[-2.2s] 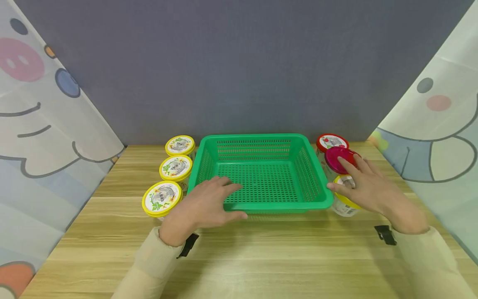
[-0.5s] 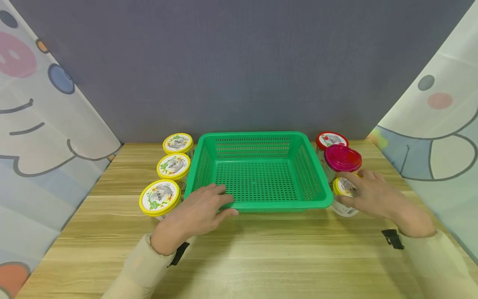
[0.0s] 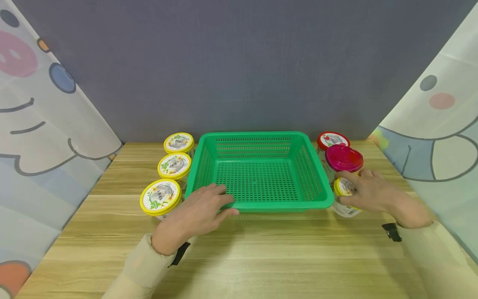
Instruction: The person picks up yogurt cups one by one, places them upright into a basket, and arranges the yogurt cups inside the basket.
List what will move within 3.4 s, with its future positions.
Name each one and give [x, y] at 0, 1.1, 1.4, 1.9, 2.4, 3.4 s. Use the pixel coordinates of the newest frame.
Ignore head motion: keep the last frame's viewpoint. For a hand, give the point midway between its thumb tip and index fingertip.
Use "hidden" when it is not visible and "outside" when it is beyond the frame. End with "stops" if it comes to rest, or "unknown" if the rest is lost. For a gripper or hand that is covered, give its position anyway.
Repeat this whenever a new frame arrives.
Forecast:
yellow-lidded yogurt cup: [347, 198] [351, 197] [353, 194] [353, 182] [352, 168] [323, 144]
right hand: [340, 191] [348, 189] [351, 185] [350, 172] [347, 158] [313, 132]

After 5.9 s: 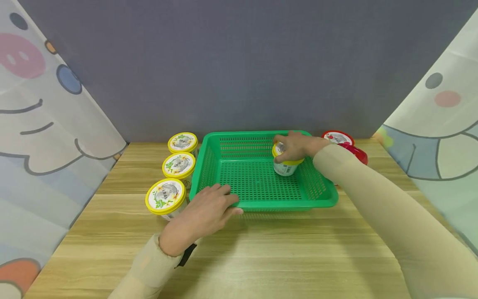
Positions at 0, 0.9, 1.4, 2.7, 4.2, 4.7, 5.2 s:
right hand: [274, 152] [272, 149] [273, 141] [314, 142] [336, 154] stops

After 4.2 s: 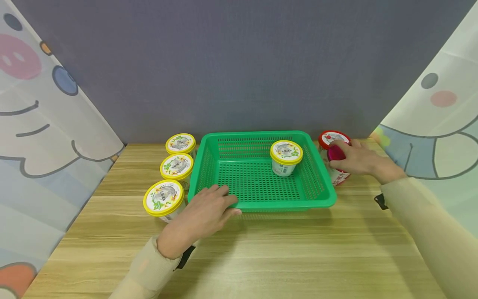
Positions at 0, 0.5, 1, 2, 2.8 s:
magenta-lidded yogurt cup: [342, 164] [341, 164] [341, 163] [335, 145] [332, 129]
right hand: [334, 154] [333, 154] [335, 151] [331, 128] [324, 112]

